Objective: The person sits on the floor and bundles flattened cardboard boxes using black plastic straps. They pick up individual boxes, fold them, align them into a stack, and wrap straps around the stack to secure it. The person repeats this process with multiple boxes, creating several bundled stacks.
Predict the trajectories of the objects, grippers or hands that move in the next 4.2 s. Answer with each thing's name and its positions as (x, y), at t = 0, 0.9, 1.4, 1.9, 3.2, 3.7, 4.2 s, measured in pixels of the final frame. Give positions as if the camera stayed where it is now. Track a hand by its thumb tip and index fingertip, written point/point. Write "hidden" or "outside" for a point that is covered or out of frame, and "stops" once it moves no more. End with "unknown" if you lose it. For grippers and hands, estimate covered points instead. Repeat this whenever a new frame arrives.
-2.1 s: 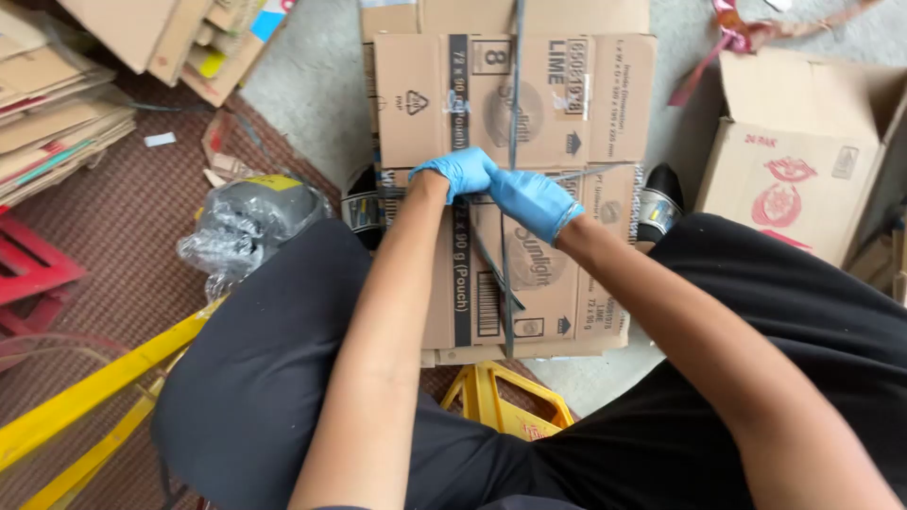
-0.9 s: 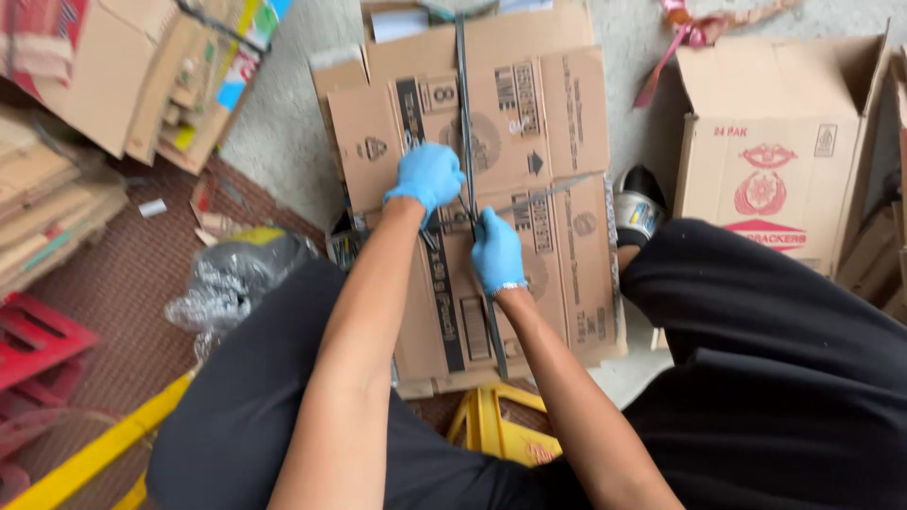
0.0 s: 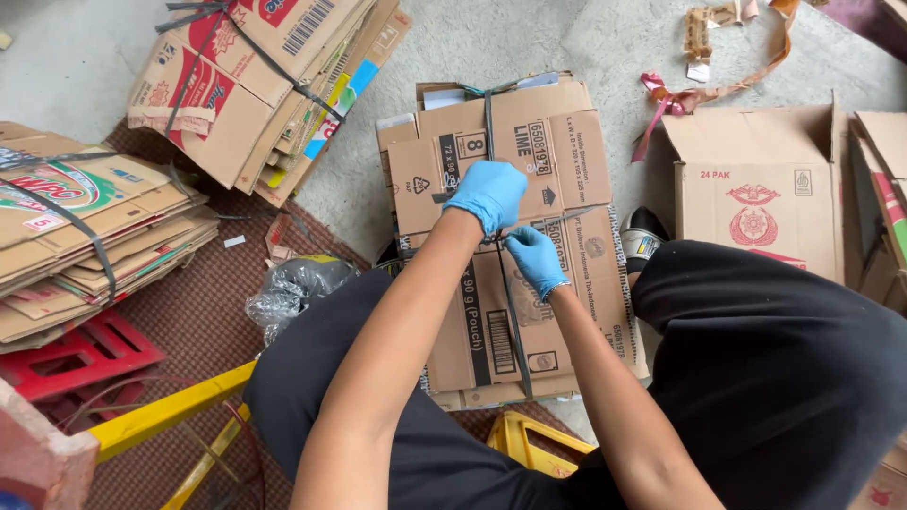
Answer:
left hand: (508, 203)/(509, 200) (512, 202)/(508, 207) (479, 170)/(482, 172) (501, 246)/(495, 216) (493, 236)/(493, 235) (491, 235)/(491, 240) (489, 236)/(487, 241)
right hand: (505, 241)/(505, 240) (495, 230)/(504, 225) (477, 240)/(483, 232) (486, 228)/(485, 238) (495, 229)/(495, 233) (493, 246)/(491, 244) (486, 254)/(490, 248)

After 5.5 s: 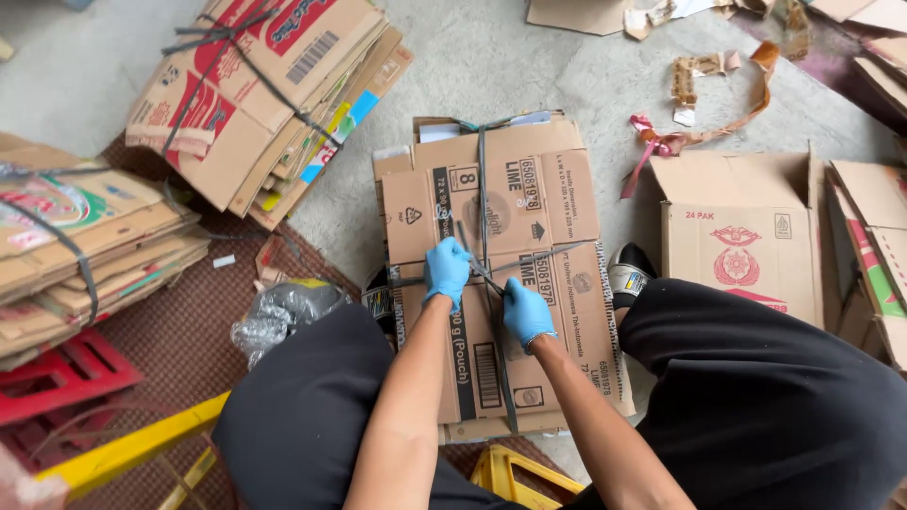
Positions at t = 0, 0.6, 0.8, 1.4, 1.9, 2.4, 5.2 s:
Sunlight Lime cardboard bundle: (496, 276) (499, 267) (500, 264) (505, 264) (509, 275) (501, 283) (145, 19)
left hand: (466, 256)/(463, 259) (473, 252)/(470, 252) (468, 255)/(471, 247) (468, 248)/(469, 248) (452, 186)/(455, 188) (494, 427)/(481, 416) unknown
right hand: (507, 296)/(510, 297) (508, 303)/(511, 307) (511, 302)/(513, 310) (521, 307)/(526, 317) (519, 291)/(521, 316) (477, 295)/(493, 259) (333, 162)/(323, 142)

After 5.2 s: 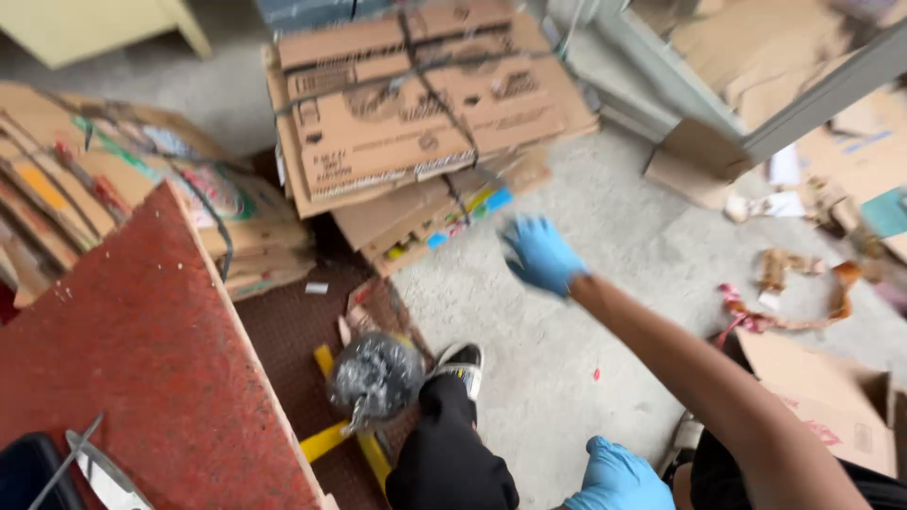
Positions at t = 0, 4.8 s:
right hand: (507, 258)/(506, 239) outside

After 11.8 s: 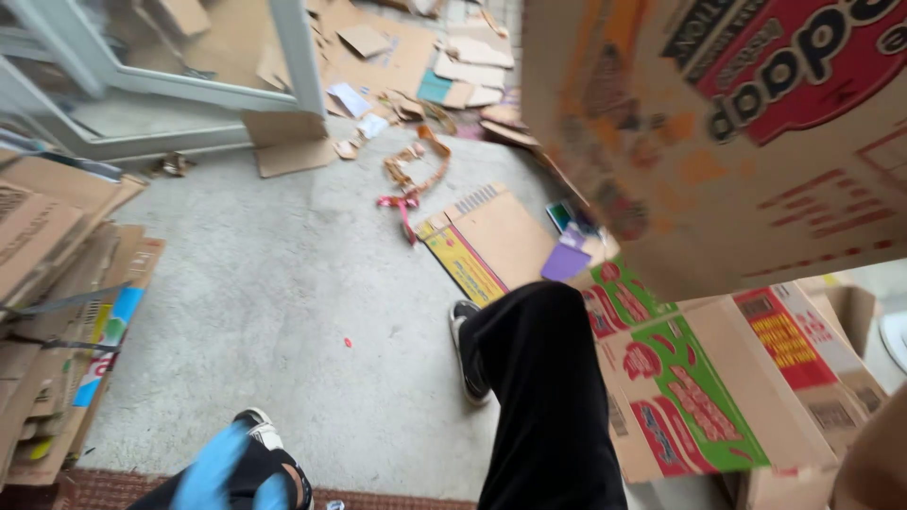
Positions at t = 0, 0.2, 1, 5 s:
flattened Mie Sedaap box: hidden hidden (385, 195) (352, 207)
left hand: (287, 463)/(256, 412) (306, 366)/(271, 317) (158, 308)/(138, 288) (102, 351)/outside

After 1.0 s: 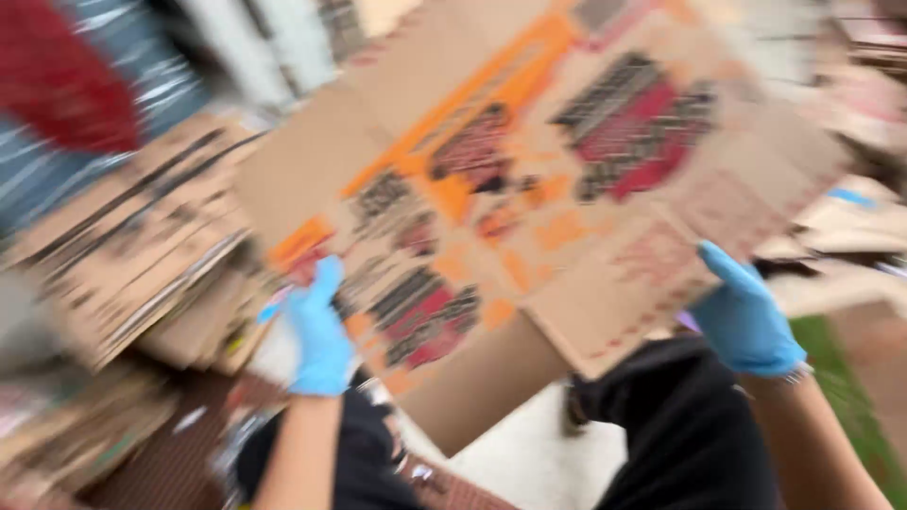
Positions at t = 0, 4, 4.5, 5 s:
flattened Mie Sedaap box: (531, 198) (496, 206) (576, 107) (486, 190)
left hand: (334, 261)/(324, 243) (292, 285)/(222, 271) (434, 314)/(440, 264) (388, 285)/(380, 261)
right hand: (701, 251)/(671, 236) (743, 202)/(727, 176) (741, 218)/(727, 190) (729, 240)/(696, 221)

